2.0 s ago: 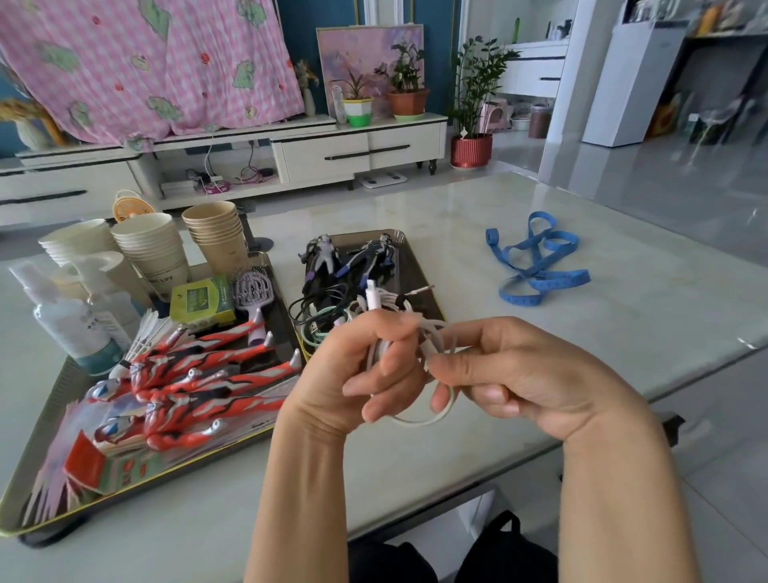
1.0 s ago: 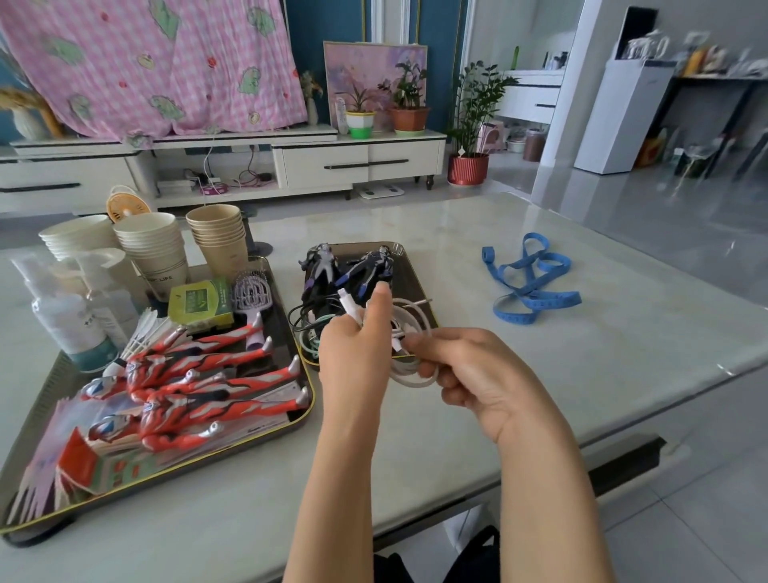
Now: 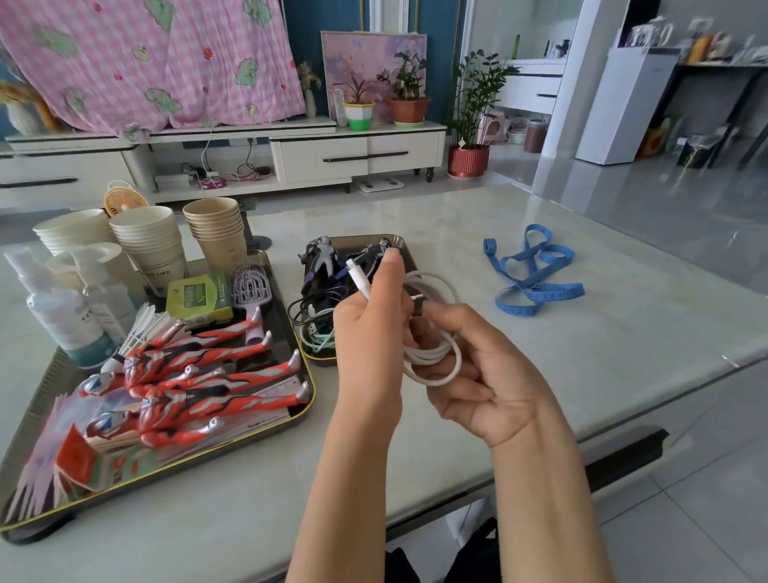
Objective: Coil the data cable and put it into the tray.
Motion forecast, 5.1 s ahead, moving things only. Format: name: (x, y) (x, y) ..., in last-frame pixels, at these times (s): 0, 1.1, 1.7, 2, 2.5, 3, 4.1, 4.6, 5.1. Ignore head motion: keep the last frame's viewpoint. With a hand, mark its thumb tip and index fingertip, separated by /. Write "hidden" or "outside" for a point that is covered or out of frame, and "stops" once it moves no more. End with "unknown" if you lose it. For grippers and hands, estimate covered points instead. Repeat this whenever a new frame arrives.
white data cable: (425, 329) (413, 323) (353, 333) (334, 361) (308, 387) (258, 394) (121, 413) (130, 421) (391, 328)
black velcro cable tie: (34, 535) (34, 535) (34, 535) (34, 535) (34, 535) outside outside outside (354, 349)
large tray of toys and cups: (158, 382) (158, 382) (158, 382) (158, 382) (158, 382) (121, 388) (39, 390) stops
left hand: (400, 252)/(386, 316) (383, 264)/(394, 325) (359, 311)/(363, 358) (166, 454)/(143, 422) (54, 510)/(43, 517) outside outside (0, 404)/(14, 412) (363, 345)/(395, 342)
right hand: (423, 309)/(423, 326) (467, 265)/(442, 291) (362, 336)/(350, 340) (333, 337)/(321, 343) (310, 362)/(309, 363) (269, 369)/(268, 354) (130, 379)/(118, 366) (130, 403)/(116, 392) (393, 315)/(381, 328)

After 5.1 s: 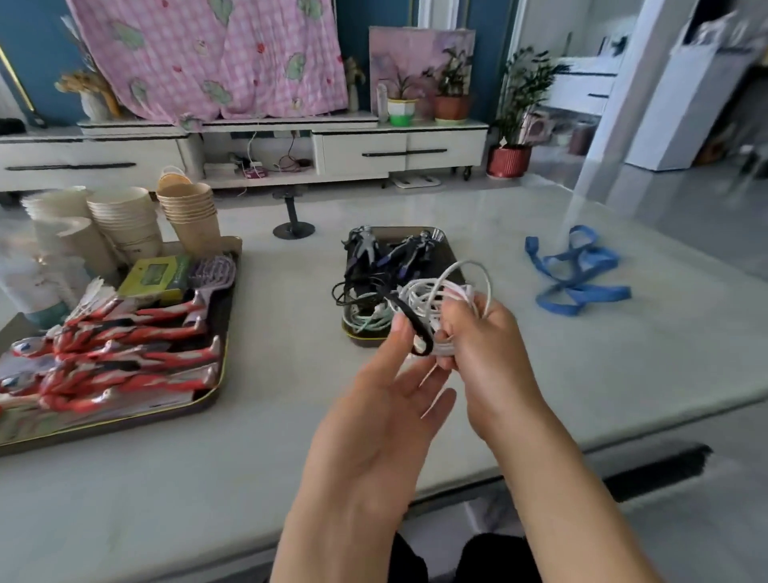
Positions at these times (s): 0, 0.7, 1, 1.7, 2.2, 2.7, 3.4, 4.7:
white data cable: (444, 313) (435, 333) (398, 350) (390, 371) (382, 392) (380, 402) (355, 374) (342, 392)
black velcro cable tie: (415, 325) (437, 356) (365, 336) (477, 279) (452, 370) (369, 380) (398, 376) (351, 358)
left hand: (424, 322)/(454, 322) (443, 350)/(438, 358) (351, 319)/(363, 332) (357, 332)/(360, 344) (345, 353)/(363, 325) (350, 353)/(365, 325) (387, 333)/(286, 301) (344, 342)/(354, 352)
right hand: (446, 300)/(435, 311) (407, 337)/(415, 356) (388, 352)/(388, 354) (459, 260)/(455, 271) (406, 323)/(371, 327) (367, 378)/(379, 354) (368, 359)/(375, 363) (352, 360)/(344, 361)

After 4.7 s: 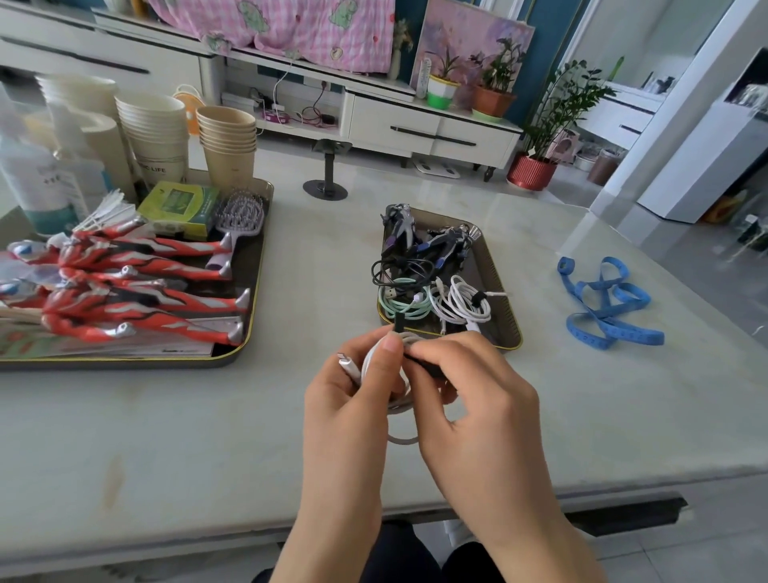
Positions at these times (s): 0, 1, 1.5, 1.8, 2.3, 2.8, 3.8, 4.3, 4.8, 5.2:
white data cable: (394, 385) (428, 419) (415, 419) (426, 426) (422, 428) (409, 424) (436, 436) (437, 429) (431, 430) (436, 436)
black velcro cable tie: (414, 351) (446, 368) (436, 370) (433, 364) (430, 364) (419, 367) (443, 366) (429, 372) (425, 370) (434, 403)
left hand: (411, 332)/(409, 343) (412, 350)/(439, 369) (405, 348)/(426, 370) (407, 354)/(427, 368) (400, 355)/(426, 374) (393, 358)/(416, 375) (434, 362)/(449, 381) (425, 362)/(410, 345) (413, 358)/(398, 343) (425, 363)/(432, 368)
right hand: (412, 352)/(399, 351) (441, 363)/(431, 364) (423, 373)/(421, 371) (441, 350)/(444, 340) (436, 357)/(422, 350) (423, 359)/(410, 358) (429, 346)/(438, 345) (428, 341)/(425, 344) (422, 375)/(409, 361) (428, 376)/(423, 365)

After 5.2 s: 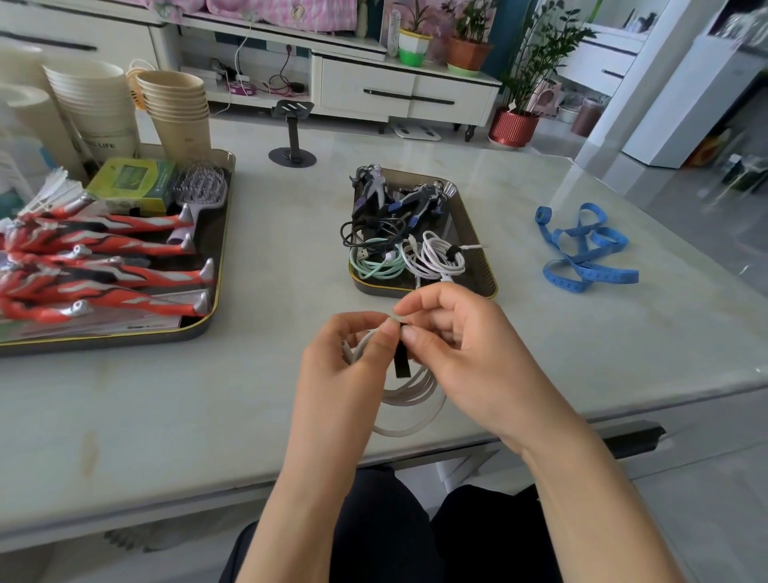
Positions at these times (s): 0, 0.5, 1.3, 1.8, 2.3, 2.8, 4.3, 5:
white data cable: (406, 382) (395, 379) (412, 382) (405, 376) (413, 306) (479, 284) (446, 235) (441, 226)
black velcro cable tie: (402, 351) (389, 337) (402, 336) (396, 325) (391, 262) (471, 241) hidden hidden
left hand: (391, 313)/(398, 318) (376, 317)/(395, 318) (388, 316)/(414, 323) (385, 306)/(381, 292) (379, 251)/(377, 250) (439, 237)/(486, 279) (448, 234)/(432, 214) (597, 285)/(579, 281)
right hand: (395, 326)/(387, 314) (372, 351)/(381, 324) (395, 327)/(403, 312) (391, 300)/(383, 322) (449, 276)/(448, 269) (493, 271)/(477, 274) (563, 202)/(549, 214) (600, 289)/(613, 297)

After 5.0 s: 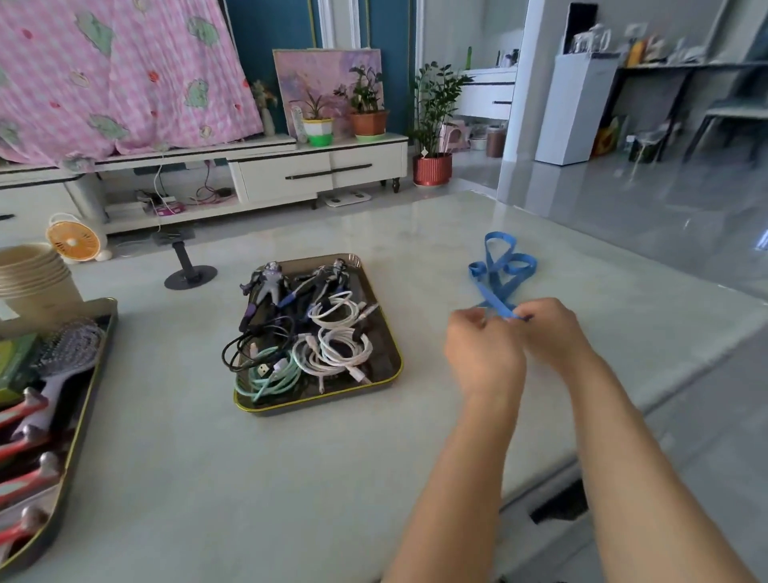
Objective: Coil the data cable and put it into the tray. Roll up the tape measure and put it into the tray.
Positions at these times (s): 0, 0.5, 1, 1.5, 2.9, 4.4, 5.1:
blue tape measure: (499, 276) (506, 325) (508, 337) (484, 356) (487, 370) (404, 399) (375, 340)
left hand: (492, 334)/(483, 330) (465, 333)/(482, 351) (361, 275)/(400, 283) (391, 309)/(423, 317) (307, 428)/(343, 454) (231, 346)/(253, 354) (225, 228)/(234, 235)
right hand: (514, 324)/(523, 334) (520, 441)/(504, 449) (579, 350)/(568, 352) (432, 290)/(414, 293) (331, 479)/(340, 487) (215, 376)/(216, 388) (239, 268)/(238, 270)

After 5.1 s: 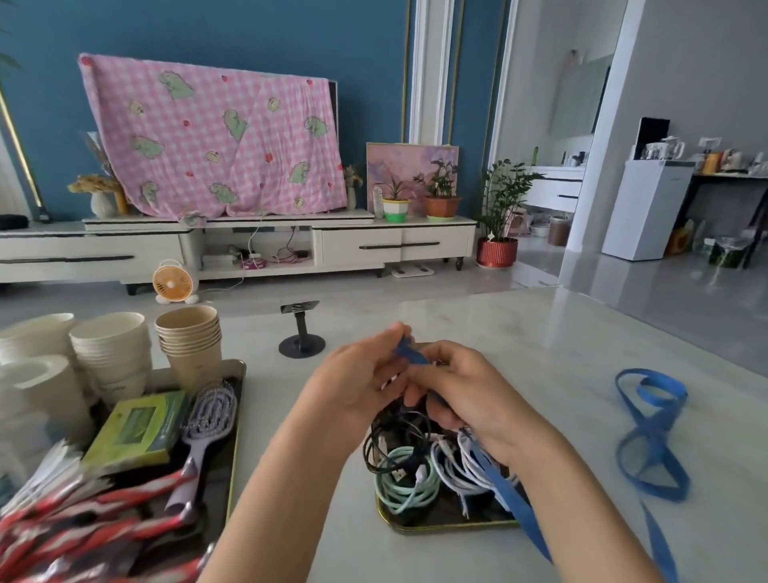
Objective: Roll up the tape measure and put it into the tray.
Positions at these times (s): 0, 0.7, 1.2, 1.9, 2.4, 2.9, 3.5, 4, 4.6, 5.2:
blue tape measure: (528, 463) (503, 470) (505, 466) (497, 448) (436, 456) (475, 470) (604, 488) (616, 480) (619, 476) (623, 471)
left hand: (407, 329)/(419, 338) (409, 404)/(397, 417) (405, 374)/(396, 377) (392, 337)/(403, 346) (382, 342)/(393, 349) (396, 340)/(407, 355) (378, 381)/(382, 381) (394, 362)/(403, 384) (385, 348)/(394, 371) (377, 364)/(387, 377)
right hand: (406, 366)/(404, 368) (409, 372)/(410, 394) (404, 360)/(398, 390) (406, 339)/(397, 336) (397, 344)/(379, 354) (389, 364)/(395, 372) (360, 396)/(352, 379) (373, 374)/(380, 364) (371, 372)/(385, 376) (360, 381)/(373, 379)

